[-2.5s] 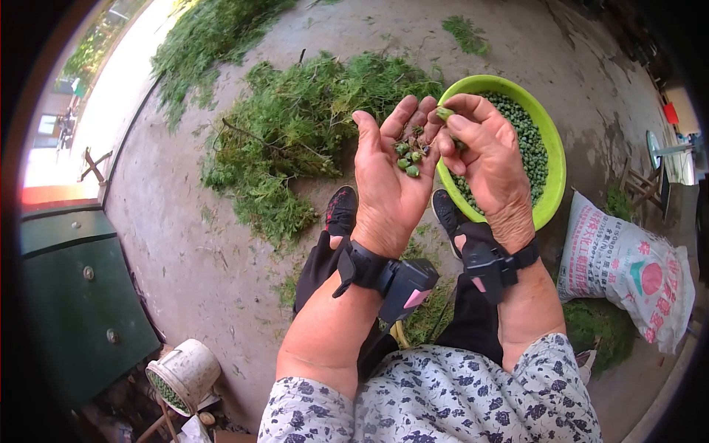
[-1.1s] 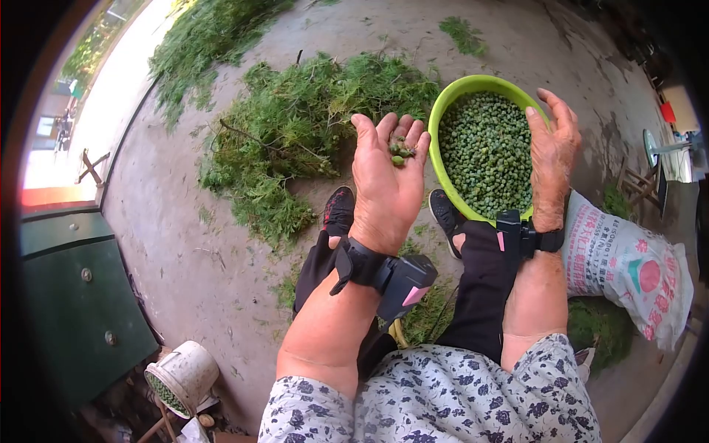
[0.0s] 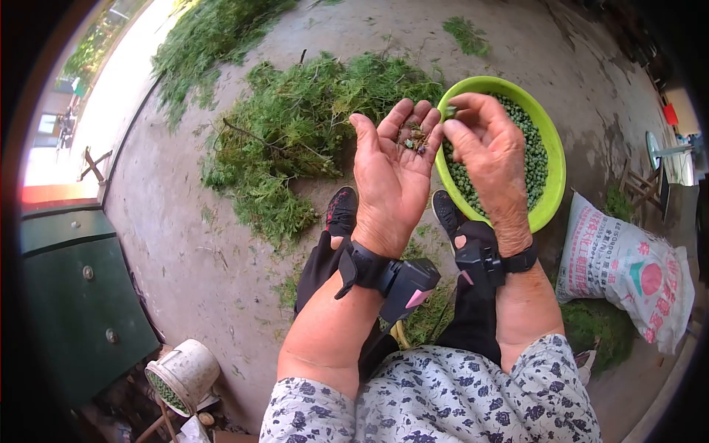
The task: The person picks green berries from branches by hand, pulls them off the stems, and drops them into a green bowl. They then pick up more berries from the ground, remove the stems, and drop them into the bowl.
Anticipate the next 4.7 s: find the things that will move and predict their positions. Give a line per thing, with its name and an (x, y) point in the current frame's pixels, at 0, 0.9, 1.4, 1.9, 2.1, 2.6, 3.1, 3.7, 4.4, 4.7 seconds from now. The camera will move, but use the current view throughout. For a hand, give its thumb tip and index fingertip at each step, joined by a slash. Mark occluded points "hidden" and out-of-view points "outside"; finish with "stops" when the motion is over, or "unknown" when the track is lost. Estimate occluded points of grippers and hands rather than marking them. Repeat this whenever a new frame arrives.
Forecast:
left hand: (349, 116)/(411, 103) (353, 112)/(414, 102) (353, 111)/(413, 102) (516, 222)/(512, 207) (510, 238)/(508, 219) (255, 131)/(288, 116) (268, 122)/(287, 122) (351, 153)/(354, 158) (358, 147)/(351, 148) (361, 141)/(360, 144)
right hand: (450, 126)/(453, 105) (434, 141)/(432, 123) (463, 115)/(464, 109) (525, 112)/(525, 106) (515, 113)/(510, 106) (428, 130)/(426, 130) (407, 150)/(406, 153) (412, 149)/(420, 141) (406, 142)/(414, 137) (384, 139)/(391, 139)

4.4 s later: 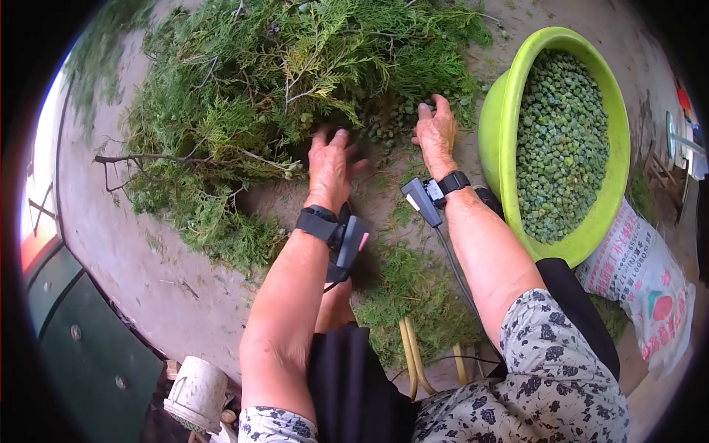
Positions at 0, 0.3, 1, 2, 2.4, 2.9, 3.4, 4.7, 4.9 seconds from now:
large handful of green berries with stems: (387, 122) (372, 129) (340, 152) (259, 433) outside outside outside outside outside
left hand: (345, 130)/(329, 124) (348, 117)/(344, 116) (314, 127)/(344, 126) (163, 442)/outside unknown
right hand: (424, 106)/(435, 95) (387, 104)/(397, 100) (407, 108)/(395, 97) unknown

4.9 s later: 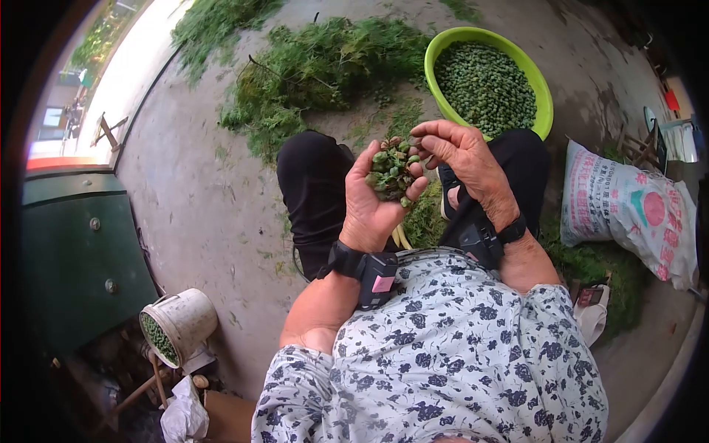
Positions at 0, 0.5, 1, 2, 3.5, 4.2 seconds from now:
large handful of green berries with stems: (392, 171) (396, 175) (404, 178) (394, 175) (397, 175) (402, 176)
left hand: (369, 142)/(397, 141) (377, 146)/(398, 145) (388, 149)/(412, 151) (378, 146)/(399, 142) (383, 147)/(401, 149) (391, 146)/(407, 146)
right hand: (424, 138)/(414, 136) (431, 141)/(424, 135) (423, 135)/(416, 128) (453, 120)/(439, 130) (430, 147)/(427, 143) (478, 90)/(471, 77)

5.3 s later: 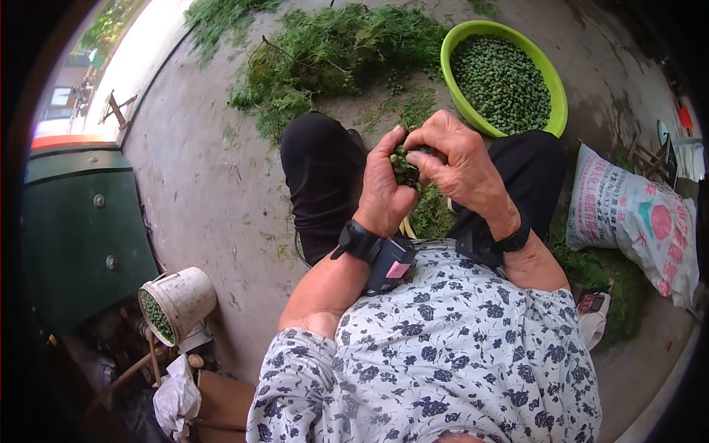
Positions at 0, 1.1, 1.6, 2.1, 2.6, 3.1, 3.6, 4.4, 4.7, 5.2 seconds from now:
large handful of green berries with stems: (404, 166) (397, 85) (383, 78) (387, 71) (386, 73) (384, 71) (388, 68) stops
left hand: (397, 127)/(407, 131) (373, 55)/(391, 51) (360, 56)/(376, 51) (361, 54)/(379, 45) (360, 58)/(379, 46) (357, 55)/(376, 42) (362, 55)/(385, 44) stops
right hand: (415, 155)/(413, 143) (514, 50)/(509, 45) (404, 101)/(408, 81) (417, 89)/(415, 81) (405, 97)/(406, 87) (404, 91)/(401, 87) (391, 95)/(394, 82) (386, 92)/(384, 76) (405, 76)/(398, 71) (384, 84)/(384, 71)

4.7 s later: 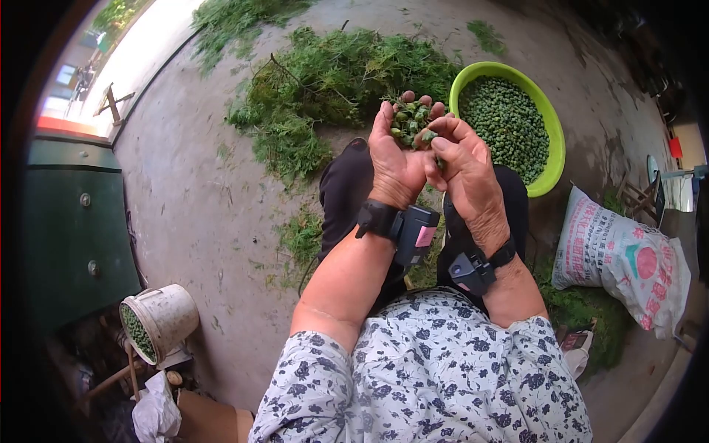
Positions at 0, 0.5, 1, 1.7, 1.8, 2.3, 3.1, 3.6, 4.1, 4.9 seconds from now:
large handful of green berries with stems: (409, 122) (414, 120) (416, 125) (462, 56) (462, 56) (439, 59) (425, 58) (426, 62) (405, 46) (386, 44)
left hand: (384, 104)/(411, 97) (391, 105)/(416, 99) (387, 104)/(409, 98) (442, 34)/(464, 34) (442, 35)/(463, 34) (419, 39)/(438, 36) (401, 39)/(422, 35) (404, 42)/(424, 39) (378, 31)/(397, 24) (362, 32)/(376, 22)
right hand: (437, 141)/(429, 132) (410, 141)/(411, 127) (457, 114)/(452, 109) (567, 84)/(569, 82) (558, 70)/(557, 64) (456, 55)/(457, 41) (452, 34)/(452, 30) (445, 35)/(446, 34) (452, 41)/(436, 48) (440, 55)/(430, 45)

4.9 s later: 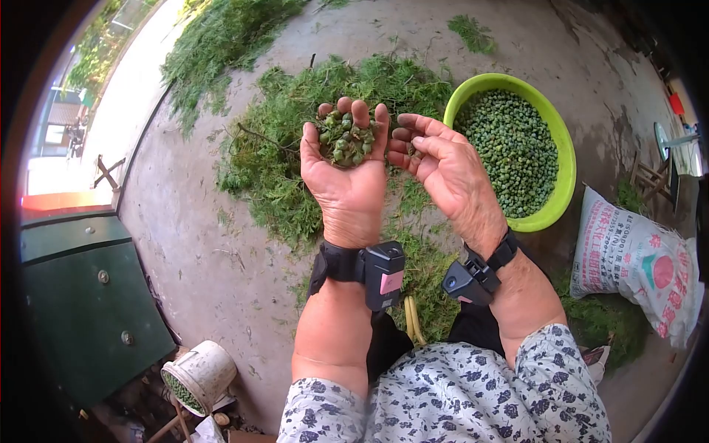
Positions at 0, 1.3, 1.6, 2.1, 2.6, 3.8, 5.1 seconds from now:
large handful of green berries with stems: (345, 137) (355, 139) (353, 139) (356, 142) (359, 140) (387, 144) (401, 151)
left hand: (310, 128)/(323, 110) (321, 124)/(335, 109) (318, 125)/(333, 109) (324, 124)/(339, 110) (327, 122)/(342, 109) (353, 119)/(375, 110) (372, 120)/(395, 117)
right hand: (416, 135)/(401, 119) (389, 144)/(391, 140) (385, 149)/(382, 136) (386, 146)/(383, 133) (431, 102)/(407, 119) (421, 117)/(417, 98) (419, 121)/(417, 111)

